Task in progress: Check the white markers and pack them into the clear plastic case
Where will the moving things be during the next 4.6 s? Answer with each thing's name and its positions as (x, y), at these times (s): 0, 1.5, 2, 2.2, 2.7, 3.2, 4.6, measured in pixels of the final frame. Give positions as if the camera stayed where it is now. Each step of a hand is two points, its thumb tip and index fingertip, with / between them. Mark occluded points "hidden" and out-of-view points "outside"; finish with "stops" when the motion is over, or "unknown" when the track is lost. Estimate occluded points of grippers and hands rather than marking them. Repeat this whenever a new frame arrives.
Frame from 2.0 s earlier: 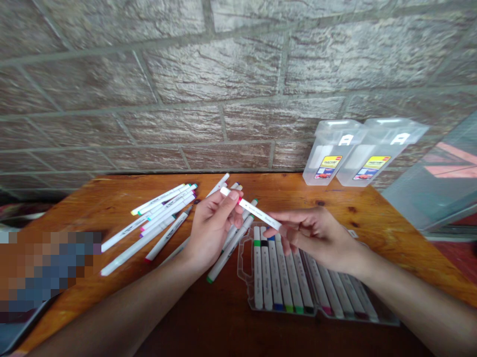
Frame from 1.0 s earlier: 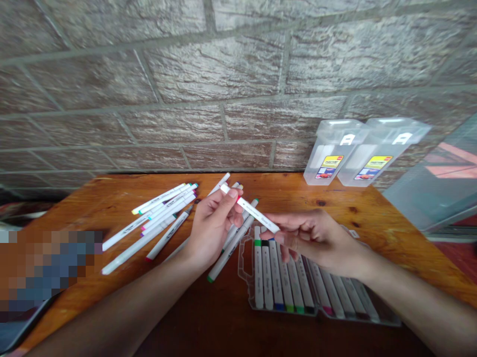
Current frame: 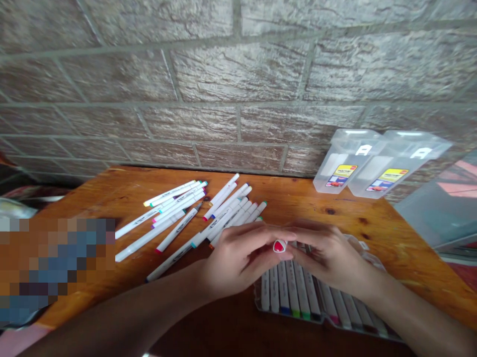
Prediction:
white marker with red band: (279, 245) (290, 263) (290, 263) (290, 263) (291, 264) (291, 263) (276, 235)
left hand: (289, 255)/(302, 243) (292, 266)/(313, 252) (291, 267)/(307, 253) (292, 266)/(307, 253) (291, 266)/(306, 254) (291, 265)/(306, 255) (284, 220)/(283, 232)
right hand: (283, 247)/(270, 244) (282, 249)/(266, 241) (282, 248)/(269, 242) (282, 249)/(269, 244) (281, 248)/(269, 244) (283, 248)/(271, 244) (291, 233)/(287, 244)

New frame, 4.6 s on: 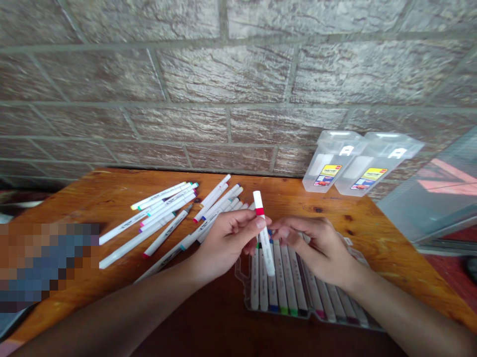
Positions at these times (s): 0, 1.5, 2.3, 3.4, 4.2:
white marker with red band: (264, 234) (269, 253) (270, 253) (272, 257) (297, 253)
left hand: (271, 219)/(271, 231) (280, 236)/(275, 255) (279, 263)/(287, 247) (280, 269)/(295, 259) (277, 263)/(300, 259)
right hand: (279, 231)/(275, 243) (281, 235)/(265, 212) (273, 240)/(256, 231) (273, 246)/(257, 233) (284, 214)/(279, 203)

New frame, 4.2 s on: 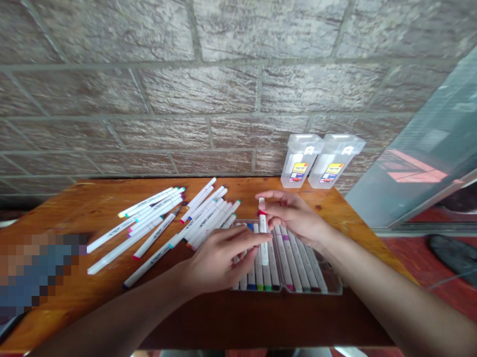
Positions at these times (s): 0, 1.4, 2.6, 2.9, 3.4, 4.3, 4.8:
white marker with red band: (263, 233) (322, 250) (317, 252) (317, 253) (321, 260) stops
left hand: (253, 247)/(271, 241) (339, 297)/(340, 291) (334, 289)/(330, 293) (334, 290)/(329, 293) (291, 249)/(287, 248) (241, 302)/(224, 268) (242, 298)/(225, 267)
right hand: (258, 206)/(256, 198) (310, 229)/(308, 224) (307, 231)/(305, 230) (307, 231)/(304, 230) (311, 221)/(310, 221) (239, 237)/(235, 228) (235, 239)/(234, 230)

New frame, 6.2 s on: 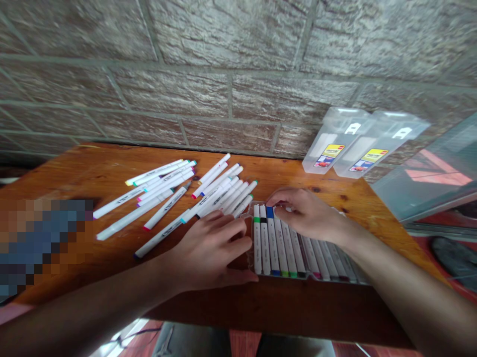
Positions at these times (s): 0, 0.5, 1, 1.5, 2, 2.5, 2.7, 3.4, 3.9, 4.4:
left hand: (259, 276)/(241, 250) (258, 275)/(240, 251) (255, 270)/(240, 250) (254, 269)/(241, 249) stops
right hand: (277, 208)/(267, 211) (282, 205)/(275, 212) (283, 204)/(284, 214) (285, 204)/(284, 214) (285, 203)/(285, 212) (291, 201)/(292, 211) (303, 201)/(305, 212) (307, 205)/(297, 210) (309, 206)/(308, 214) (314, 204)/(320, 214)

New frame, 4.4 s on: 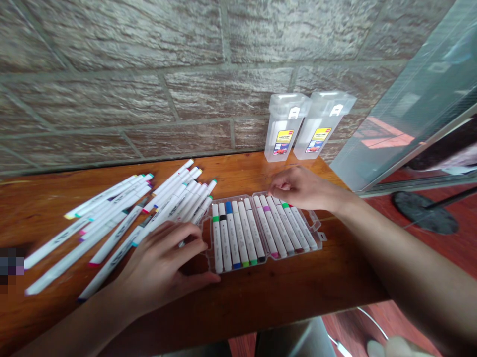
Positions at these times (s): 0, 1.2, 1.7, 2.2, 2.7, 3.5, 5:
white marker with red band: (306, 229) (306, 229) (306, 229) (306, 229) (306, 229) (306, 229) (290, 217)
clear plastic marker case with handle: (260, 229) (260, 229) (260, 229) (260, 229) (260, 229) (260, 229) (278, 226)
left hand: (216, 272)/(204, 254) (216, 271)/(202, 253) (216, 272)/(202, 252) (214, 271)/(201, 252) (213, 271)/(201, 251) (195, 256)/(196, 245) (259, 284)/(261, 217)
right hand: (274, 192)/(281, 201) (281, 191)/(292, 196) (282, 190)/(297, 194) (284, 185)/(296, 195) (285, 186)/(295, 195) (292, 182)/(295, 186) (285, 250)/(295, 186)

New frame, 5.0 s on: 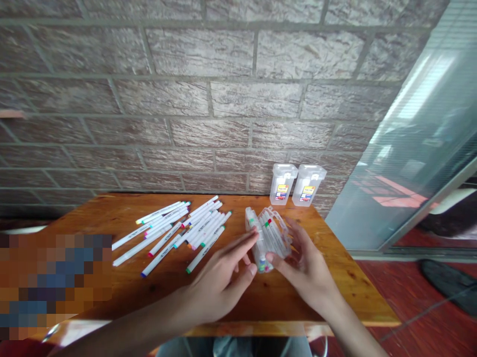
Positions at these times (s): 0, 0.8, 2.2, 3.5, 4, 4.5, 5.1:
clear plastic marker case with handle: (268, 239) (253, 233) (240, 229) (238, 234) (238, 235) (239, 235) (242, 235)
left hand: (254, 265)/(259, 232) (234, 233)/(239, 215) (221, 231)/(220, 215) (221, 232)/(218, 219) (220, 230)/(218, 220) (219, 232)/(218, 221) (220, 235)/(220, 220)
right hand: (270, 252)/(281, 219) (260, 239)/(266, 219) (259, 230)/(254, 211) (259, 231)/(255, 215) (260, 232)/(257, 220) (261, 231)/(256, 220) (249, 239)/(248, 224)

